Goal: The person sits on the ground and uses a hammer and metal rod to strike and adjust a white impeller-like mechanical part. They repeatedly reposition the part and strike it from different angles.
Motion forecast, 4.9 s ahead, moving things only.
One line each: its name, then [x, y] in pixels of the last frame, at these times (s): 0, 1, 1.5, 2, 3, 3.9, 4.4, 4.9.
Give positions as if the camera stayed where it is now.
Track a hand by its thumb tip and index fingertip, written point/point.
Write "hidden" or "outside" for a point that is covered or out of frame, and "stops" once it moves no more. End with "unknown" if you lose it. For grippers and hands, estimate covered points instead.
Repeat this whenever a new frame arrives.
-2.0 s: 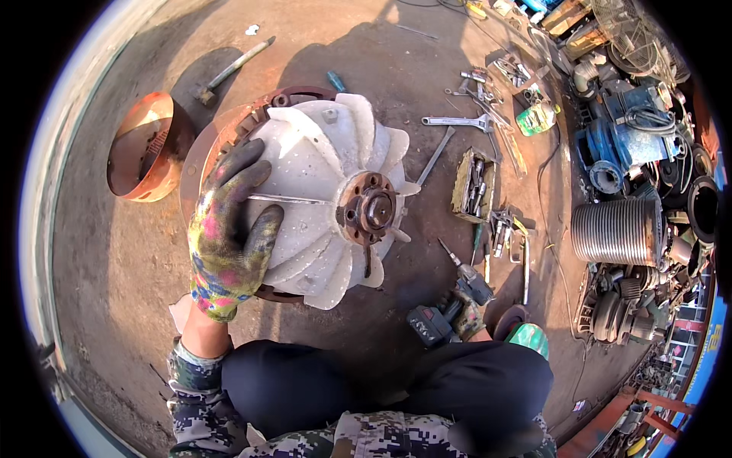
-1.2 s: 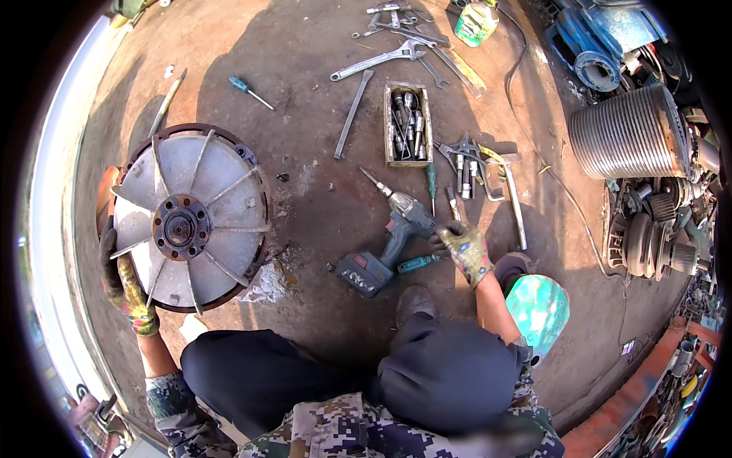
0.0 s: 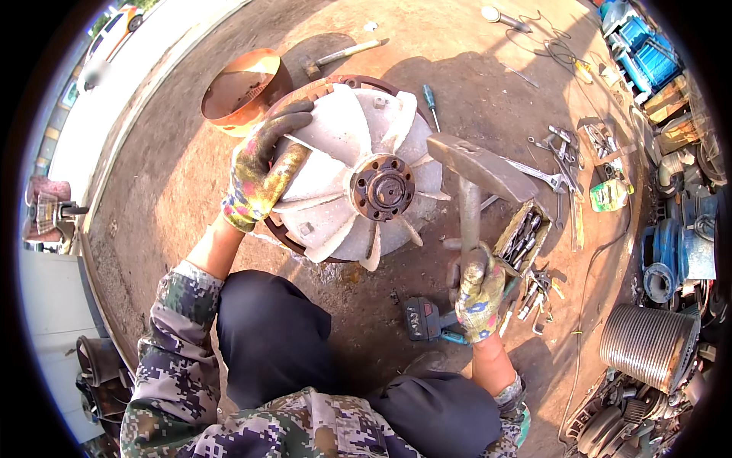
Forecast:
white finned impeller: [360, 179] [357, 176] [359, 177] [346, 177] [354, 175] [363, 174] [357, 172] [345, 173]
metal-handled chisel-peen hammer: [471, 200] [449, 235] [428, 283] [425, 248] [460, 185] [463, 215] [450, 221] [429, 183]
right hand: [464, 251]/[446, 247] [456, 279]/[437, 274] [430, 300]/[436, 285] [440, 281]/[435, 276] [463, 245]/[446, 248] [470, 263]/[449, 261] [451, 262]/[432, 272] [441, 243]/[432, 251]

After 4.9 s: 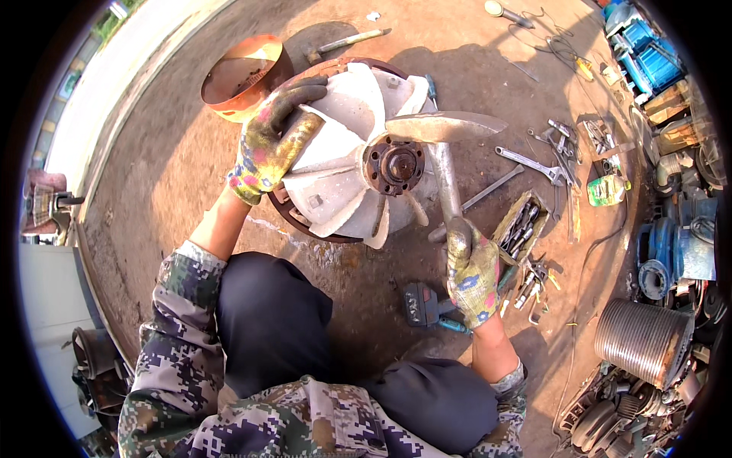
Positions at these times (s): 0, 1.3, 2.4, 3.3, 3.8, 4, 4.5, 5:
white finned impeller: [360, 156] [401, 229] [389, 252] [380, 248] [386, 265] [381, 268] [383, 292] [319, 227]
metal-handled chisel-peen hammer: [445, 169] [479, 231] stops
left hand: [319, 122]/[323, 95] [381, 130]/[355, 124] [369, 156]/[350, 140] [359, 159]/[342, 141] [365, 171]/[351, 143] [360, 184]/[346, 152] [358, 202]/[351, 160] [316, 128]/[318, 118]
right hand: [454, 229]/[443, 238] [459, 238]/[446, 231] [420, 247]/[416, 243] [404, 248]/[418, 233] [400, 275]/[415, 261] [398, 274]/[412, 261] [407, 300]/[413, 291] [386, 278]/[381, 261]

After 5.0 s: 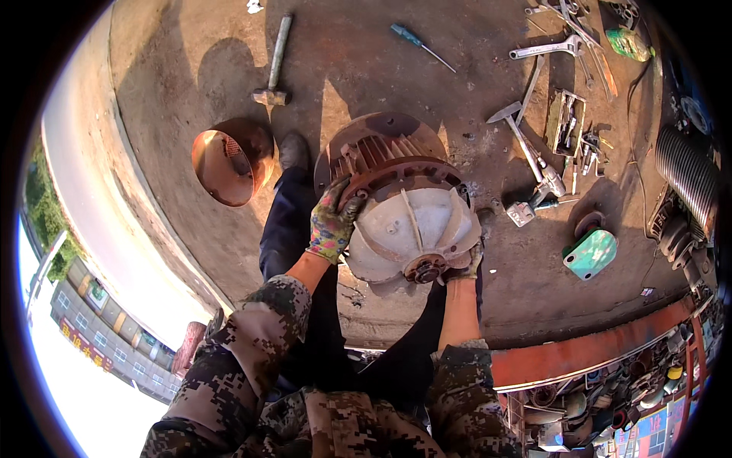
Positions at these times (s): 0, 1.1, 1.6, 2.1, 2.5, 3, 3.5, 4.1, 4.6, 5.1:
white finned impeller: [414, 240] [359, 225] [361, 225] [357, 225] [370, 227] [364, 230] [350, 226] [337, 231] [350, 232] [345, 230]
left hand: [360, 197]/[348, 178] [315, 203]/[301, 188] [317, 199]/[307, 186] [324, 207]/[309, 189] [336, 212]/[317, 195] [327, 210]/[309, 190] [315, 200]/[302, 182] [285, 208]/[283, 192] [296, 205]/[293, 187] [293, 198]/[294, 186]
right hand: [471, 225]/[460, 208] [435, 239]/[433, 222] [434, 233]/[437, 221] [354, 269]/[358, 241] [365, 269]/[365, 248] [427, 239]/[448, 226] [403, 218]/[418, 207] [383, 220]/[399, 213] [395, 218]/[408, 211] [391, 211]/[402, 205]

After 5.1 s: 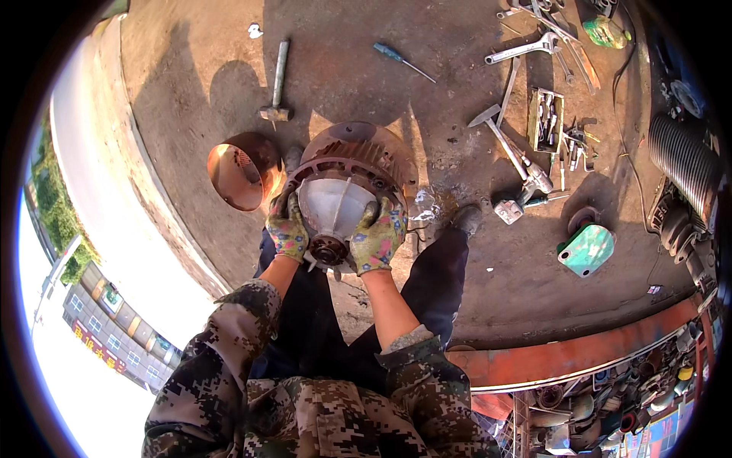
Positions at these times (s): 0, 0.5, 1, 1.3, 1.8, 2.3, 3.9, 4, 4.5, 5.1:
white finned impeller: [334, 222] [342, 223] [340, 221] [345, 218] [360, 202] [367, 191] [351, 214] [348, 217] [345, 229] [347, 225]
metal-handled chisel-peen hammer: [501, 139] [501, 139] [501, 139] [504, 133] [451, 174] [442, 164] [410, 206] [409, 211] [343, 280] [331, 286]
left hand: [291, 197]/[293, 187] [289, 195]/[289, 185] [287, 194]/[286, 185] [290, 191]/[291, 183] [306, 175]/[303, 171] [319, 177]/[313, 160] [307, 194]/[309, 183] [306, 197]/[306, 185] [313, 201]/[313, 189] [318, 199]/[317, 187]
right hand: [371, 205]/[382, 200] [450, 169]/[452, 156] [485, 149]/[504, 140] [511, 146]/[520, 139] [437, 191]/[446, 184] [427, 180]/[437, 170] [417, 224]/[430, 216] [415, 224]/[427, 215] [390, 289]/[391, 275] [378, 283]/[380, 266]

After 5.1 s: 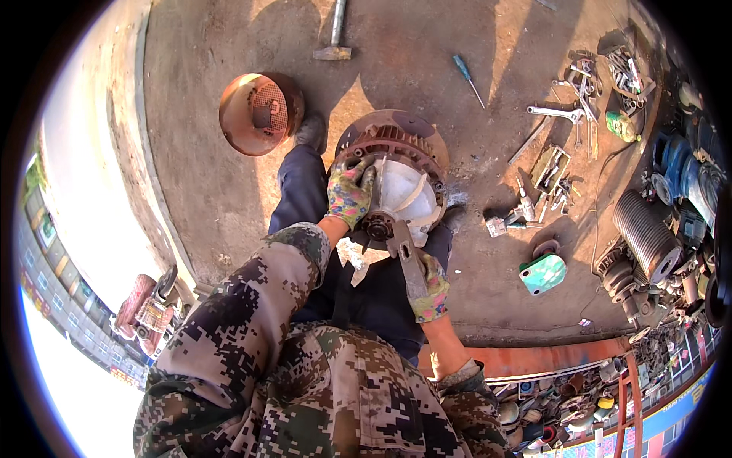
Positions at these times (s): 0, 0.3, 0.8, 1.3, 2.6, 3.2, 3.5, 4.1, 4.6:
metal-handled chisel-peen hammer: [412, 263] [413, 264] [418, 250] [415, 236] [407, 251] [404, 268] [381, 259] [404, 247] [426, 265]
right hand: [410, 267]/[415, 252] [415, 264]/[419, 249] [419, 268]/[426, 253] [414, 254]/[423, 245] [409, 267]/[418, 257] [407, 281]/[417, 272] [386, 284]/[397, 275] [402, 263]/[414, 251] [410, 257]/[418, 254]

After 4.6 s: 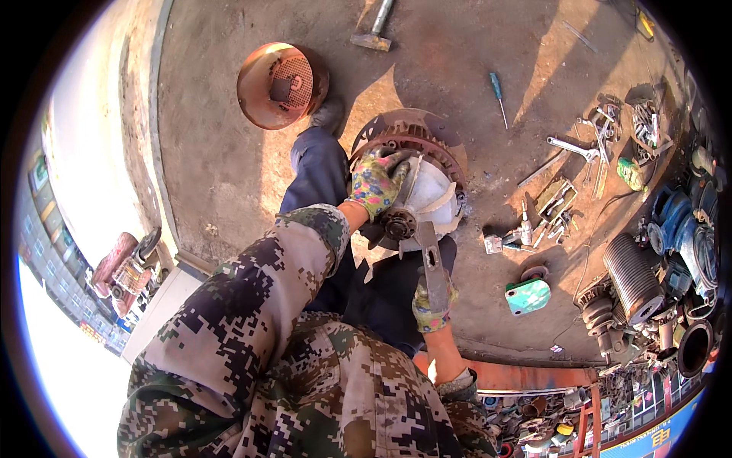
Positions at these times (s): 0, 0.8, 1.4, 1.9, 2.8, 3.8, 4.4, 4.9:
white finned impeller: [417, 206] [415, 206] [416, 208] [418, 209] [413, 209] [412, 208] [422, 213] [454, 231]
metal-handled chisel-peen hammer: [432, 271] [453, 277] [375, 285] [376, 258] [485, 240] [527, 189] stops
left hand: [406, 166]/[408, 154] [405, 167]/[407, 156] [404, 165]/[407, 153] [405, 164]/[408, 152] [403, 166]/[405, 153] [414, 167]/[420, 154] [450, 180]/[453, 163] [483, 213]/[492, 203]
right hand: [415, 261]/[423, 259] [429, 274]/[436, 273] [379, 298]/[393, 289] [384, 281]/[396, 271] [470, 251]/[478, 251] [455, 219]/[457, 207] [461, 225]/[458, 210] [477, 234]/[474, 219]

